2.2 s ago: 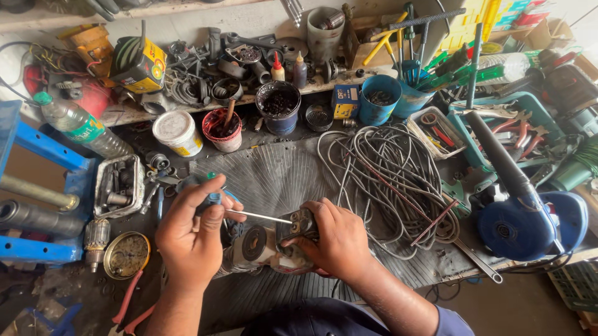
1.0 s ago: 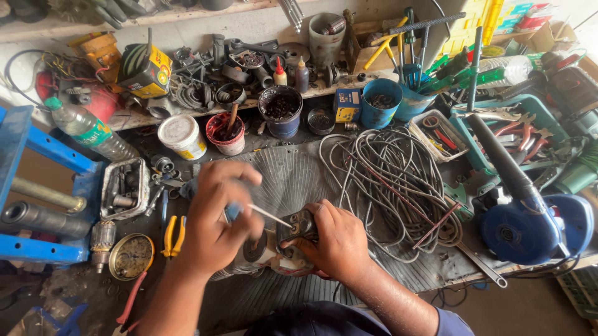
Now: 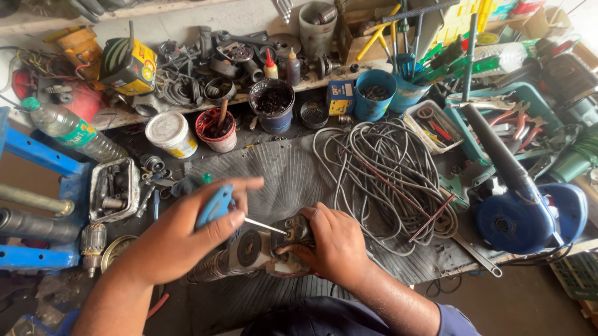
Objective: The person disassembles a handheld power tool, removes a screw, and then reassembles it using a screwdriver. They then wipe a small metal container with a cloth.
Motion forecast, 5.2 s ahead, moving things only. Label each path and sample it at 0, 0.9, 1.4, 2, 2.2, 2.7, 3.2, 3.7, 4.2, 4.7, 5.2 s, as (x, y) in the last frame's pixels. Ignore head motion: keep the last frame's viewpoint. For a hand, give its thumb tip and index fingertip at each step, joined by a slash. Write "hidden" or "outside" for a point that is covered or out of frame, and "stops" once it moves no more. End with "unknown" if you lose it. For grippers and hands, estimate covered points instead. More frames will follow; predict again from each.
rotary hammer drill: (271, 250) (272, 261) (267, 256) (269, 256) (269, 256) (270, 256) (271, 254) (271, 257) (272, 262) (273, 263) (276, 271)
blue T-handle screwdriver: (224, 209) (230, 203) (210, 229) (217, 224) (230, 228) (213, 221) (222, 228) (217, 226) (212, 250) (196, 271) (206, 273)
left hand: (240, 219)/(255, 190) (228, 201)/(230, 193) (214, 239)/(212, 202) (222, 232)/(216, 193) (228, 228)/(236, 210) (197, 189)/(229, 190) (242, 241)/(241, 219) (230, 248)/(253, 181) (222, 316)/(229, 199) (215, 278)/(235, 252) (200, 335)/(243, 292)
right hand: (288, 251)/(303, 213) (294, 269)/(305, 232) (279, 263)/(301, 234) (282, 256)/(306, 236) (281, 256)/(305, 234) (281, 256)/(306, 234) (282, 257)/(306, 233) (282, 261)/(306, 236) (280, 267)/(308, 242) (277, 274)/(290, 242) (272, 280)/(278, 268)

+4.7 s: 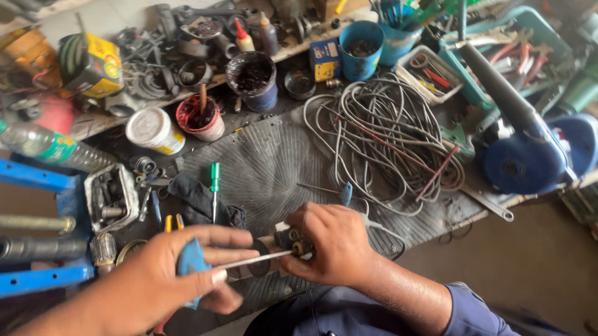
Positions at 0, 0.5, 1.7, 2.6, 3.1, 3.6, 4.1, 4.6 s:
rotary hammer drill: (278, 248) (283, 258) (281, 269) (289, 248) (278, 240) (272, 236) stops
blue T-handle screwdriver: (202, 270) (207, 276) (217, 323) (205, 298) (223, 303) (238, 307) (263, 280) (273, 254)
left hand: (222, 274)/(239, 243) outside/(249, 289) (223, 294)/(258, 269) (238, 309)/(261, 287) unknown
right hand: (285, 259)/(293, 225) (280, 266)/(284, 254) (281, 275)/(287, 257) (299, 281)/(297, 234) (291, 266)/(300, 234) (286, 259)/(299, 231) (286, 258)/(298, 231) (279, 257)/(283, 216)

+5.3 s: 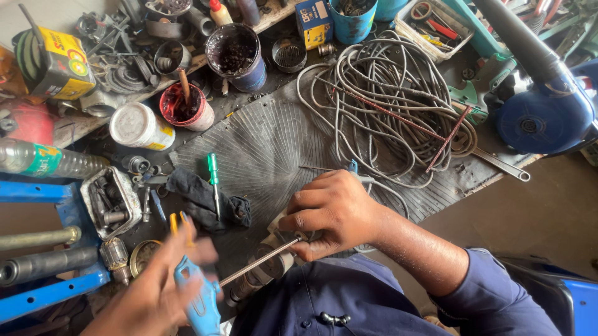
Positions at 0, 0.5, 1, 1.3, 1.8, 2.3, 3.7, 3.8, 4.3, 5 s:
rotary hammer drill: (280, 243) (290, 245) (297, 251) (294, 250) (295, 245) (296, 235) (303, 235) (304, 232) (290, 248) (288, 246)
blue T-handle screwdriver: (205, 292) (272, 262) (219, 274) (225, 311) outside (281, 268) (299, 266) (303, 269) (233, 201) (243, 177)
left hand: (190, 276)/(220, 232) (225, 321)/(257, 271) (234, 316)/(252, 277) (250, 322)/(209, 246) (240, 331)/(267, 280) (298, 263)/(290, 242) (312, 258)/(296, 252) (312, 260)/(296, 253) (242, 211)/(233, 207) (232, 186)/(230, 186)
right hand: (291, 247)/(284, 228) (306, 262)/(294, 233) (314, 267)/(304, 244) (314, 266)/(308, 243) (313, 265)/(302, 238) (311, 258)/(292, 206) (326, 258)/(307, 217) (328, 257)/(311, 216) (318, 265)/(310, 220) (313, 260)/(302, 218)

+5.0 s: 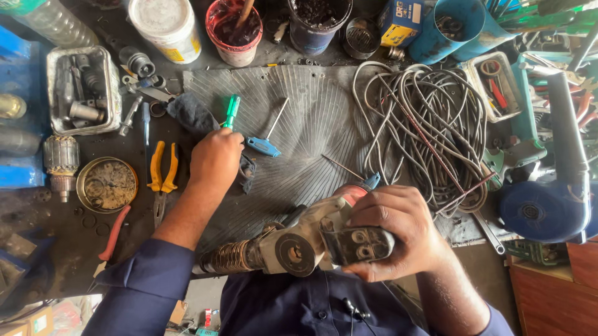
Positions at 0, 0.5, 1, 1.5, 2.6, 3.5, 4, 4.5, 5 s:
rotary hammer drill: (318, 243) (319, 243) (330, 245) (330, 245) (332, 240) (336, 236) (336, 235) (338, 236) (324, 248)
small metal washer: hidden hidden (398, 184) (389, 171) hidden hidden hidden hidden hidden
small metal screw: hidden hidden (401, 176) (391, 170) hidden (366, 254) (364, 254) (367, 257) hidden
left hand: (242, 145)/(239, 143) (281, 145)/(281, 141) (380, 195)/(391, 181) (374, 190)/(379, 178) (367, 278)/(365, 256) (372, 271)/(361, 252) (370, 270)/(358, 250) (349, 261)/(354, 243) (253, 160)/(254, 140)
right hand: (347, 270)/(357, 223) (391, 222)/(376, 196) (404, 181)/(398, 173) (393, 180)/(394, 174) (353, 263)/(367, 212) (348, 264)/(361, 217) (350, 267)/(361, 217) (353, 273)/(360, 222) (357, 261)/(362, 227)

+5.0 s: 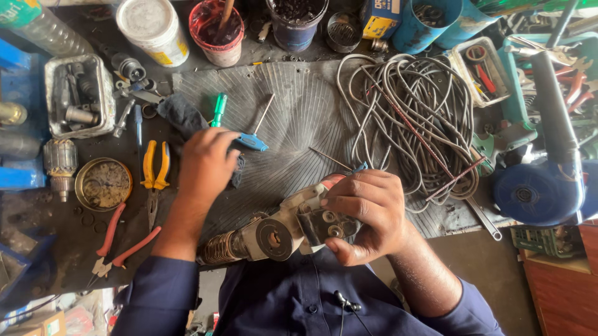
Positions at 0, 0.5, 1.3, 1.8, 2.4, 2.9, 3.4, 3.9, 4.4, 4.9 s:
rotary hammer drill: (297, 229) (293, 228) (285, 221) (291, 221) (299, 222) (290, 219) (295, 222) (292, 220) (292, 224) (296, 226)
blue T-handle screwdriver: (254, 136) (234, 112) (229, 221) (236, 238) (265, 251) (237, 252) (207, 221) (220, 215) (242, 237) (210, 241)
left hand: (239, 154)/(238, 134) (239, 128)/(238, 107) (229, 225)/(221, 196) (237, 240)/(227, 209) (285, 279)/(276, 268) (237, 246)/(235, 212) (239, 242)/(252, 225) (228, 246)/(255, 135) (273, 267)/(294, 172) (216, 266)/(231, 161)
right hand: (326, 238)/(330, 204) (321, 236)/(329, 215) (310, 219)/(322, 199) (310, 217)/(324, 198) (319, 218)/(330, 196) (312, 218)/(324, 198) (314, 227)/(328, 203) (315, 217)/(322, 201) (315, 223)/(324, 206) (318, 226)/(334, 210)

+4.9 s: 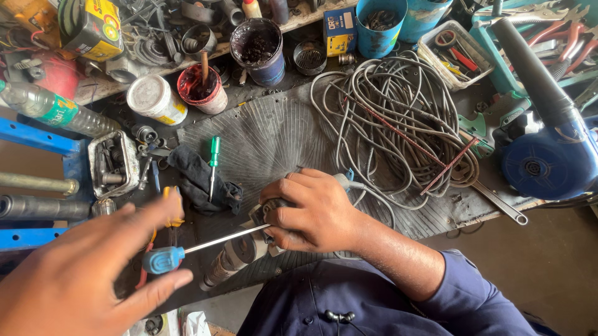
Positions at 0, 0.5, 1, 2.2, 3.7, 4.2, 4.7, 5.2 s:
rotary hammer drill: (258, 237) (259, 238) (259, 238) (257, 237) (261, 239) (271, 242) (267, 234) (252, 220)
blue T-handle screwdriver: (172, 258) (171, 267) (181, 273) (174, 268) (190, 280) (212, 313) (213, 273) (225, 209)
left hand: (181, 278)/(176, 191) (157, 280)/(149, 192) (184, 286)/(206, 230) (198, 264)/(172, 202) (171, 305)/(238, 266) outside/(258, 270) (209, 295)/(226, 260) (178, 252)/(214, 203)
right hand: (269, 233)/(276, 217) (270, 234)/(272, 218) (269, 233)/(272, 216) (271, 232)/(272, 214) (264, 245)/(273, 208) (300, 241)/(290, 216) (287, 228)/(289, 208) (274, 211)/(273, 181)

